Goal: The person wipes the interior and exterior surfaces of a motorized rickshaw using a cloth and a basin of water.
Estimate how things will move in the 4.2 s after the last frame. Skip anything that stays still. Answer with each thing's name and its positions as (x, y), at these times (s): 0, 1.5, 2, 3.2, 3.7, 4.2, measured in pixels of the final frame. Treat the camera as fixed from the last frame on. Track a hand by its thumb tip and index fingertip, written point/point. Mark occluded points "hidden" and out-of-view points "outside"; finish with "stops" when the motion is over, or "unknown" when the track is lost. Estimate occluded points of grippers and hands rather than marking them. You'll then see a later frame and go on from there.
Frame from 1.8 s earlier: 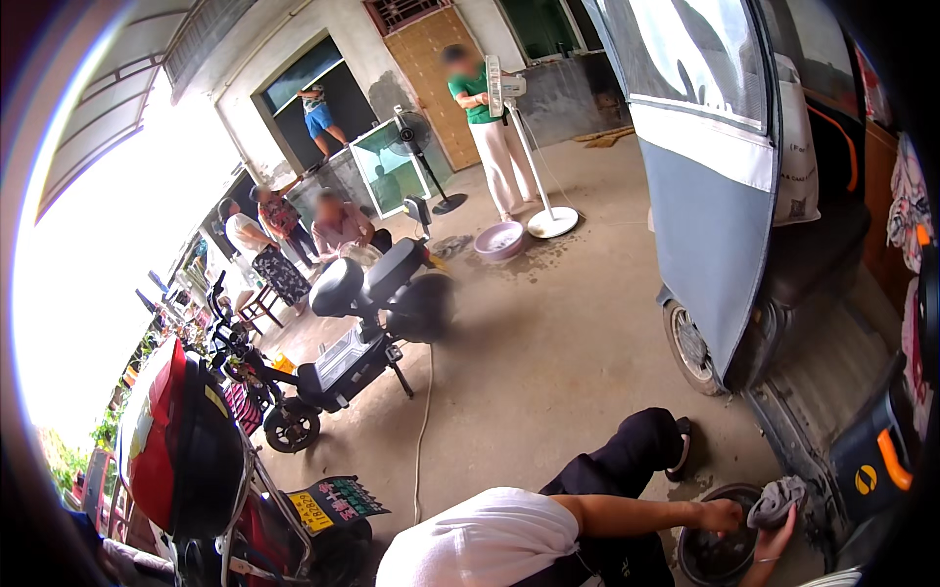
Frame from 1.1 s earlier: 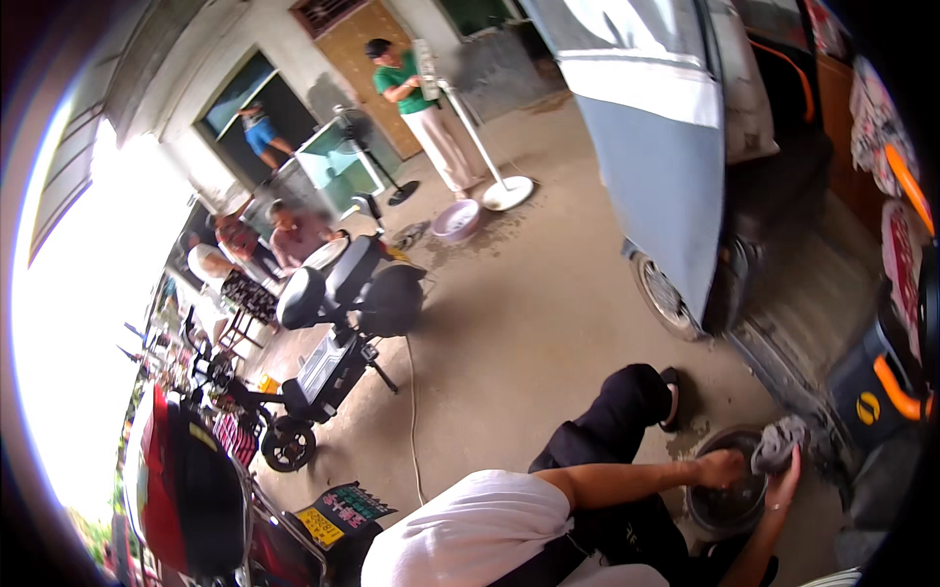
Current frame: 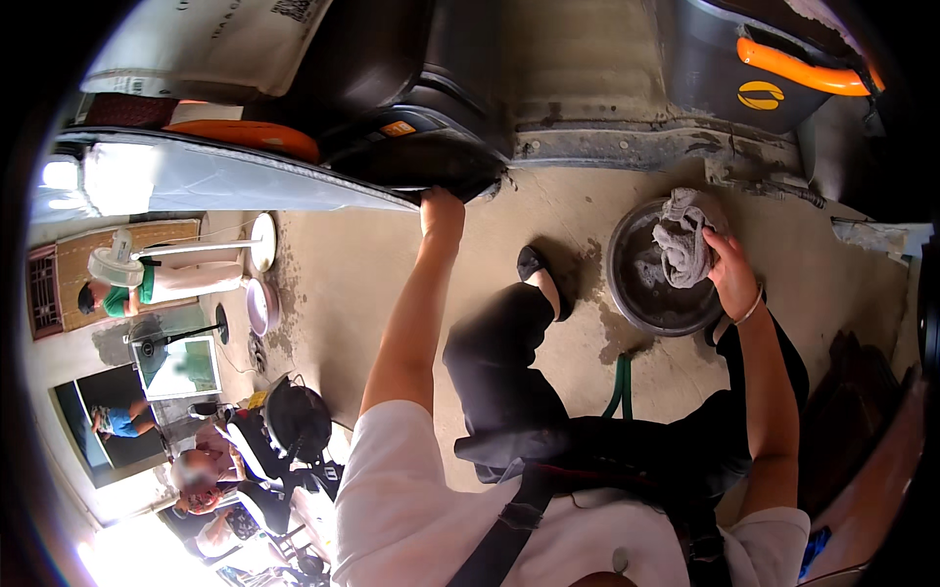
gray cleaning cloth: (686, 236) (675, 232) (695, 229) (353, 176) (522, 202) (450, 173)
gray quilted rickshaw side curtain: (220, 176) (286, 199) (276, 206) (364, 192) stops
left hand: (448, 210)/(445, 208) (483, 222)/(480, 215) (470, 230)/(466, 214) (381, 158)/(363, 154) (514, 202)/(509, 192) (435, 173)/(428, 170)
right hand: (713, 235)/(699, 222) (697, 229)/(687, 215) (716, 228)/(707, 214) (661, 221)/(643, 227) (659, 244)/(644, 250) (681, 223)/(665, 229)

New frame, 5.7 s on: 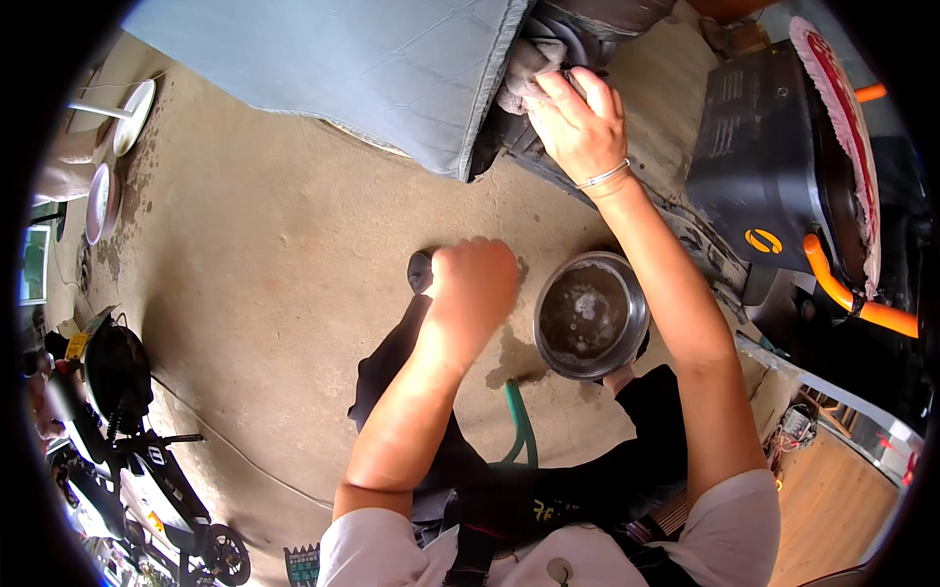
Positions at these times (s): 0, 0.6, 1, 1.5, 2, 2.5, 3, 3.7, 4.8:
gray cleaning cloth: (529, 70) (541, 152) (645, 279) (624, 301) (609, 326) (592, 287) (569, 103) (605, 67) (603, 72)
round metal basin: (590, 314) (590, 314) (583, 302) (565, 297) (556, 302) (529, 300) (540, 301) stops
left hand: (494, 269)/(488, 269) (508, 278)/(502, 283) (508, 275)/(502, 277) (530, 278)/(516, 276) (526, 287)/(518, 286) (506, 277)/(496, 276) (485, 270)/(472, 270) (466, 267)/(453, 261) (487, 274)/(477, 263)
right hand: (534, 112)/(534, 98) (561, 174)/(555, 152) (641, 275)/(651, 270) (630, 291)/(632, 289) (614, 312)/(617, 313) (588, 290)/(598, 274) (548, 112)/(570, 93) (602, 53)/(650, 50) (589, 53)/(621, 46)

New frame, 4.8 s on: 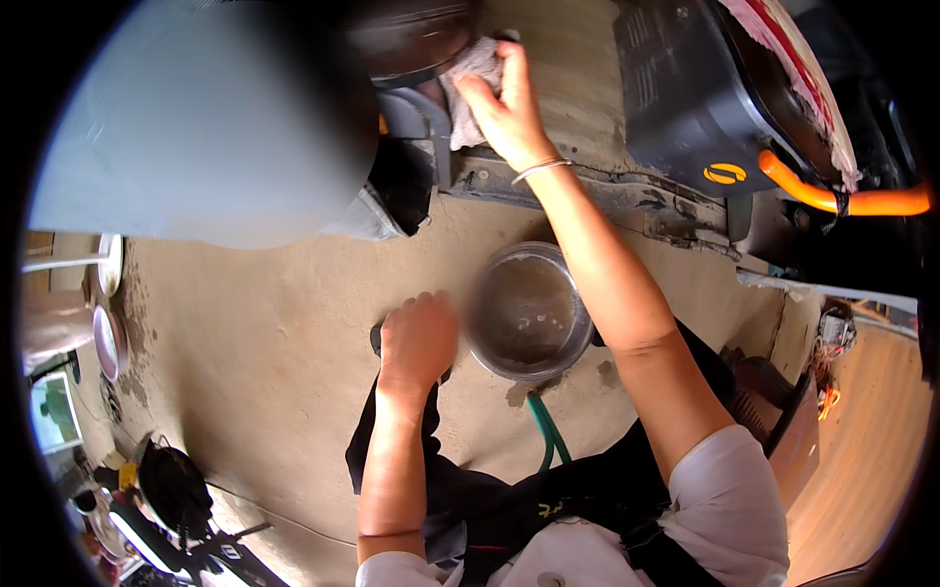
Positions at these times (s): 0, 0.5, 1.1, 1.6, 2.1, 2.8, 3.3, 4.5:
gray cleaning cloth: (473, 88) (447, 63) (467, 14) (461, 73) (450, 61) (447, 119) (457, 164) (479, 171)
left hand: (449, 317)/(439, 310) (462, 322)/(454, 310) (468, 321)/(460, 307) (481, 315)/(474, 303) (490, 315)/(484, 304) (471, 318)/(462, 308) (477, 308)/(469, 300) (475, 317)/(468, 310)
right hand: (450, 78)/(480, 52) (427, 71)/(452, 30) (446, 45)/outside (475, 45)/(472, 32) (416, 87)/(449, 35) (453, 112)/(442, 82) (465, 160)/(454, 147) (450, 131)/(471, 121)

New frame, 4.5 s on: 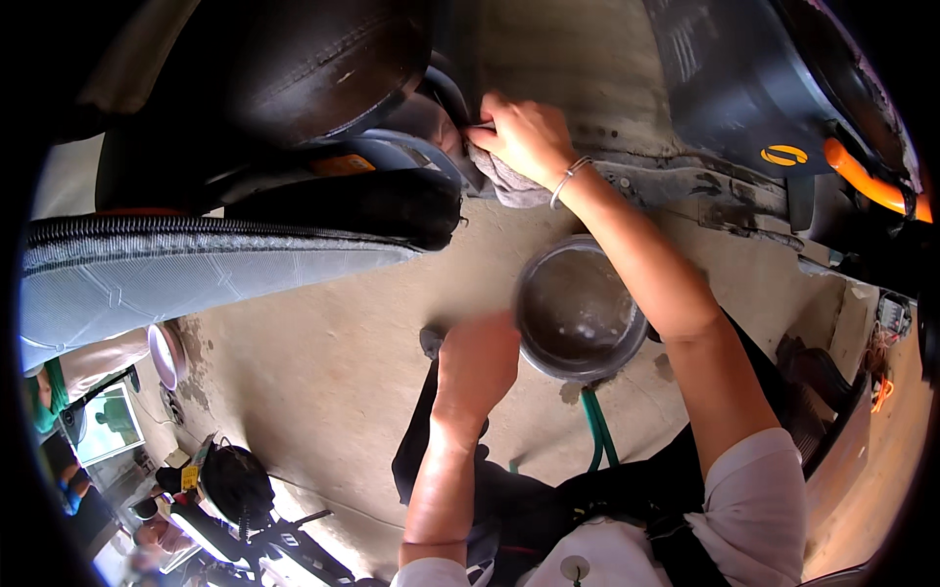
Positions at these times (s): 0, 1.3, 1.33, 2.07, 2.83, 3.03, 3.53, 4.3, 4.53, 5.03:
gray cleaning cloth: (507, 173) (558, 283) (564, 299) (580, 315) (582, 325) (579, 301) (579, 309) (596, 359) stops
left hand: (512, 336)/(505, 328) (478, 335)/(468, 327) (480, 336)/(470, 326) (507, 346)/(501, 332) (520, 339)/(514, 329) (519, 337)/(513, 326) (535, 349)/(534, 337) (579, 366)/(577, 343) (608, 378)/(606, 353) (586, 374)/(582, 351)
right hand: (467, 132)/(490, 117) (571, 262)/(573, 250) (577, 270)/(579, 259) (584, 360)/(578, 346) (622, 345)/(629, 340) (600, 326)/(606, 320) (589, 356)/(588, 355) (636, 351)/(626, 346) (622, 331)/(600, 332) (631, 328)/(619, 329)

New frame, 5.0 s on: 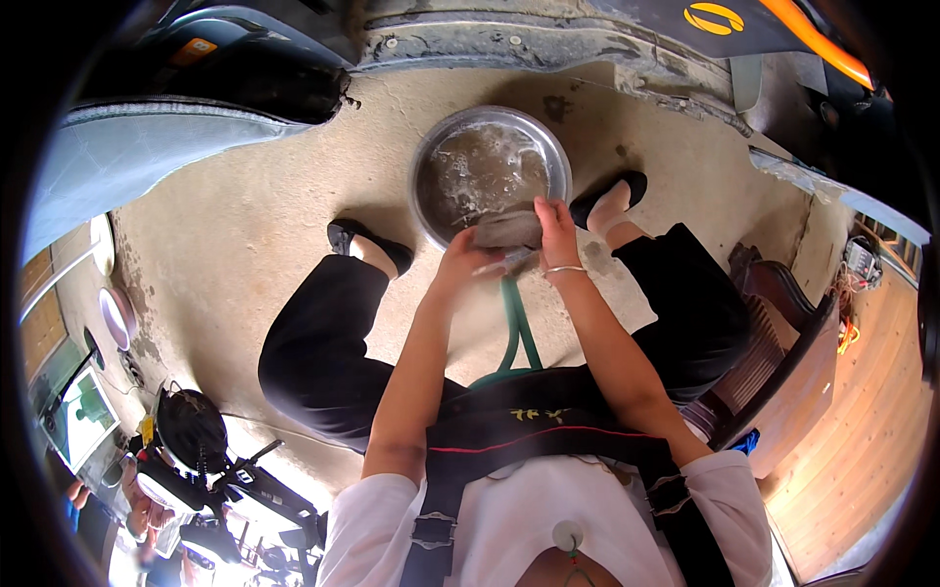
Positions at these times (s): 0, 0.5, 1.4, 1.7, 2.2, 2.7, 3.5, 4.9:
gray cleaning cloth: (508, 235) (499, 246) (503, 268) (504, 288) (505, 229) (381, 161) (328, 79) (389, 112)
left hand: (490, 248)/(487, 226) (482, 215)/(494, 206) (544, 320)/(543, 312) (545, 312)/(544, 307) (533, 280)/(544, 270) (372, 166)/(357, 152) (326, 99)/(329, 91) (377, 126)/(377, 124)
right hand: (540, 197)/(529, 202) (509, 232)/(508, 234) (455, 249)/(490, 254) (469, 280)/(502, 269) (479, 191)/(489, 218) (513, 160)/(514, 145) (481, 176)/(481, 166) (473, 178)/(476, 170)

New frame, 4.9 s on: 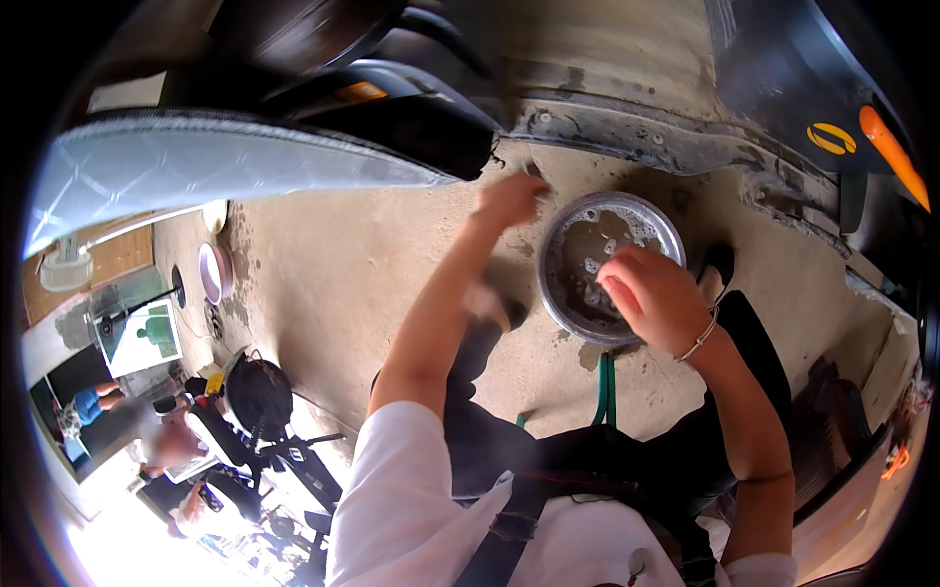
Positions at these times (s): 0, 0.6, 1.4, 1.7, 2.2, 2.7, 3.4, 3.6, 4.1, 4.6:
gray cleaning cloth: (535, 179) (533, 179) (506, 100) (480, 123) (400, 101) (483, 113) (336, 125) (440, 115) (345, 109) (443, 83)
gray quilted rickshaw side curtain: (213, 161) (213, 161) (213, 161) (213, 161) (201, 154) (200, 180) (190, 197) (208, 198) (213, 175) (196, 160)
left hand: (522, 191)/(521, 187) (473, 248)/(476, 238) (431, 249)/(429, 238) (427, 248)/(426, 234) (382, 213)/(373, 162) (363, 228)/(335, 174) (378, 222)/(337, 170) (375, 230)/(336, 178) (393, 225)/(344, 173) (393, 225)/(343, 177)
right hand: (609, 282)/(612, 275) (554, 187)/(539, 142) (498, 112)/(461, 100) (509, 127)/(479, 109) (399, 115)/(393, 105) (504, 117)/(501, 111) (355, 124)/(344, 130) (462, 129)/(455, 122) (352, 126)/(330, 118) (446, 112)/(434, 98)

